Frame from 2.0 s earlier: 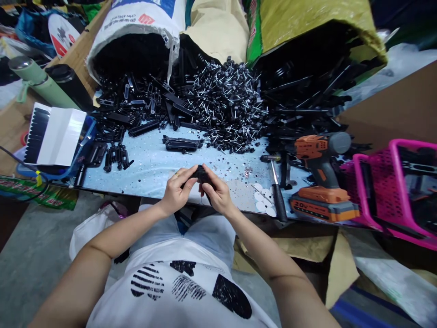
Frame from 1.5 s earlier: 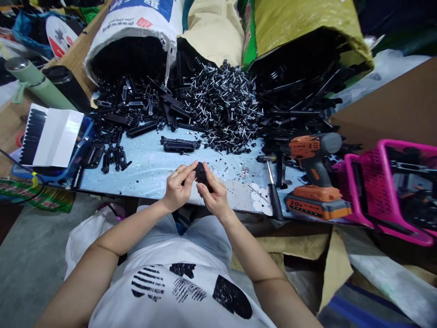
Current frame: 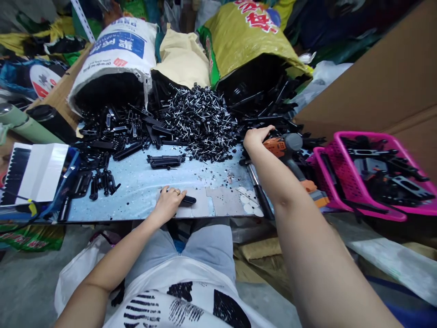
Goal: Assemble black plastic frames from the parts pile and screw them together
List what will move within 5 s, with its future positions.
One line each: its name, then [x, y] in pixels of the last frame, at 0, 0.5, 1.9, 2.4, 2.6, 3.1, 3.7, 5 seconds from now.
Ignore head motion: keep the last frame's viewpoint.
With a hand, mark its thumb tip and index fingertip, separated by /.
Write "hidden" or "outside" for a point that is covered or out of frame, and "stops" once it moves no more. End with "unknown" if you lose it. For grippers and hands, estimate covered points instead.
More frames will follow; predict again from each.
black plastic housing: [184, 200] [180, 199] [178, 197] [167, 202] [167, 202] [167, 198] [173, 200] [175, 197]
long black plastic arm: hidden hidden hidden [203, 174] [208, 179] [197, 209] [193, 202] [198, 203]
left hand: [176, 198]/[185, 192] [181, 203]/[182, 191] [180, 201]/[181, 192] [188, 186]/[187, 174] [201, 197]/[203, 195] [187, 199]/[192, 193] [189, 206]/[187, 195] [153, 195]/[156, 197]
right hand: [248, 133]/[254, 134] [258, 136]/[260, 134] [246, 123]/[251, 118] [208, 176]/[202, 159] [203, 188]/[205, 160] [203, 212]/[206, 207] [198, 201]/[200, 200] [201, 188]/[199, 184]

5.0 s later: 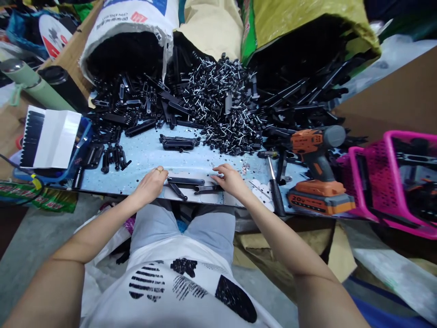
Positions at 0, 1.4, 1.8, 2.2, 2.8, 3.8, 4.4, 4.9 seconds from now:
black plastic housing: [186, 181] [192, 184] [191, 196] [192, 243] [177, 158] [182, 154] stops
short black plastic link: [178, 191] hidden [183, 209] hidden hidden hidden hidden hidden
long black plastic arm: [208, 190] [205, 190] [208, 203] [214, 253] hidden hidden hidden hidden
black plastic housing: hidden hidden hidden hidden hidden [192, 166] [197, 181] [202, 177]
short black plastic link: hidden hidden hidden hidden hidden [130, 158] [184, 172] [183, 173]
left hand: [165, 177]/[167, 179] [195, 198]/[197, 180] [196, 192]/[184, 190] [175, 247]/[195, 215] [192, 169]/[190, 154] [123, 164]/[127, 163] [185, 176]/[188, 165] [191, 177]/[187, 178]
right hand: [213, 175]/[212, 171] [207, 195]/[201, 182] [216, 205]/[224, 198] [205, 208]/[186, 195] [202, 122]/[202, 115] [186, 170]/[186, 156] [193, 174]/[191, 162] [200, 172]/[196, 159]

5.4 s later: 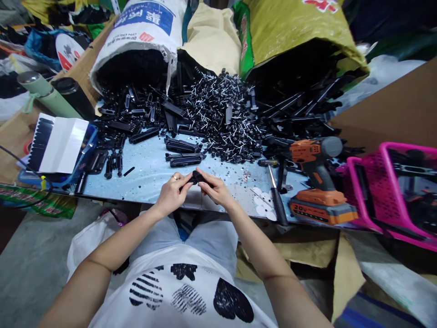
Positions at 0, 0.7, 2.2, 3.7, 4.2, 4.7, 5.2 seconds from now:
black plastic housing: [200, 179] [201, 181] [203, 188] [203, 188] [203, 188] [203, 188] [207, 189]
short black plastic link: [192, 179] [199, 175] hidden [192, 195] [192, 195] [192, 195] hidden
long black plastic arm: hidden hidden [249, 184] [234, 201] [234, 201] [234, 201] [222, 199]
left hand: [190, 183]/[193, 173] [195, 178]/[200, 167] [206, 177]/[207, 175] [213, 149]/[212, 151] [177, 175]/[178, 175] [183, 179]/[185, 183] [208, 196]/[202, 186]
right hand: [200, 183]/[194, 169] [200, 184]/[201, 166] [226, 184]/[219, 178] [233, 179]/[233, 174] [230, 174]/[229, 172] [220, 188]/[218, 190] [221, 202]/[232, 198]

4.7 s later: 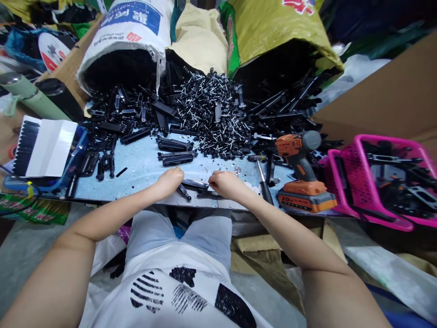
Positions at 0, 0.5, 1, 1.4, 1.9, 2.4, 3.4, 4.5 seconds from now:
black plastic housing: [195, 186] [198, 186] [205, 246] [180, 172] [175, 159] stops
long black plastic arm: [208, 195] [211, 193] [227, 245] hidden hidden hidden hidden hidden
black plastic housing: hidden hidden hidden hidden [228, 91] [187, 179] [209, 181] [190, 183]
short black plastic link: hidden hidden hidden hidden hidden [147, 160] [177, 182] [180, 173]
left hand: [176, 177]/[177, 181] [200, 193]/[194, 184] [191, 254]/[213, 234] [192, 179]/[189, 167] [116, 138]/[110, 137] [147, 162]/[144, 163] [178, 183]/[179, 174] unknown
right hand: [212, 184]/[210, 186] [213, 197]/[224, 193] [192, 223]/[187, 212] [211, 120]/[217, 113] [225, 97]/[234, 90] [190, 182]/[183, 171] [204, 182]/[207, 172] [188, 172]/[185, 160]

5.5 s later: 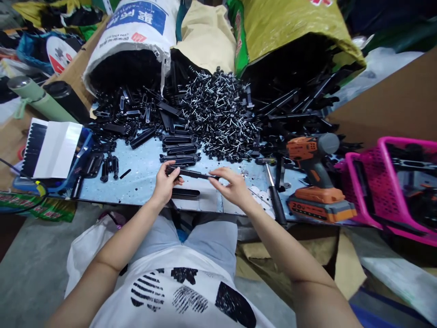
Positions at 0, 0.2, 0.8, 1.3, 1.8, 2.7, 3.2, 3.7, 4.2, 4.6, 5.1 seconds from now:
long black plastic arm: [191, 173] [199, 185] [207, 203] [210, 199] [217, 206] stops
left hand: [181, 167]/[178, 161] [190, 177]/[188, 167] [201, 207]/[197, 189] [206, 201]/[202, 187] [210, 152]/[211, 152] [169, 186]/[175, 186] [171, 189]/[178, 182] [173, 188]/[179, 181] [185, 203]/[179, 206] [181, 200]/[177, 204] [180, 200]/[179, 202]
right hand: [210, 179]/[208, 173] [205, 191]/[203, 182] [208, 204]/[212, 201] [211, 200]/[214, 195] [222, 159]/[223, 156] [220, 171]/[218, 169] [211, 187]/[212, 188] [211, 187]/[207, 190] [183, 200]/[176, 186] [178, 194]/[170, 183] [177, 194]/[170, 185]

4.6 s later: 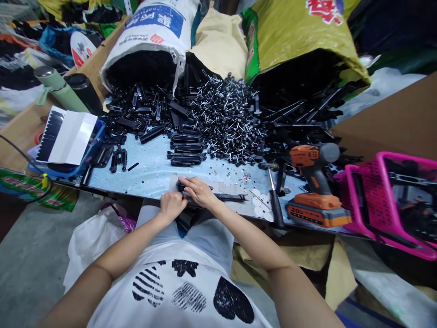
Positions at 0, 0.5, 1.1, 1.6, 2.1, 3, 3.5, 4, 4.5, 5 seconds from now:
black plastic housing: [184, 189] [184, 186] [203, 189] [194, 216] [201, 224] [181, 167] stops
long black plastic arm: [227, 198] [227, 198] [216, 199] [220, 225] [217, 215] hidden hidden hidden hidden hidden
black plastic housing: hidden hidden hidden hidden hidden [210, 115] [209, 191] [203, 186] [204, 188] [202, 179]
short black plastic link: hidden hidden hidden hidden hidden hidden hidden hidden [180, 185] [193, 179]
left hand: [186, 195]/[182, 198] [185, 195]/[184, 197] [201, 196]/[200, 186] [193, 207]/[183, 208] [200, 228]/[212, 203] [143, 131]/[141, 130] [144, 134]/[139, 129] [137, 131]/[132, 129] [179, 184]/[183, 185] [192, 183]/[195, 173]
right hand: [185, 188]/[178, 177] [184, 189]/[177, 179] [216, 201]/[228, 198] [221, 229]/[228, 220] [207, 192]/[198, 177] [215, 118]/[220, 113] [215, 198]/[215, 190] [199, 188]/[197, 178] [203, 191]/[201, 181] [199, 185]/[196, 170]

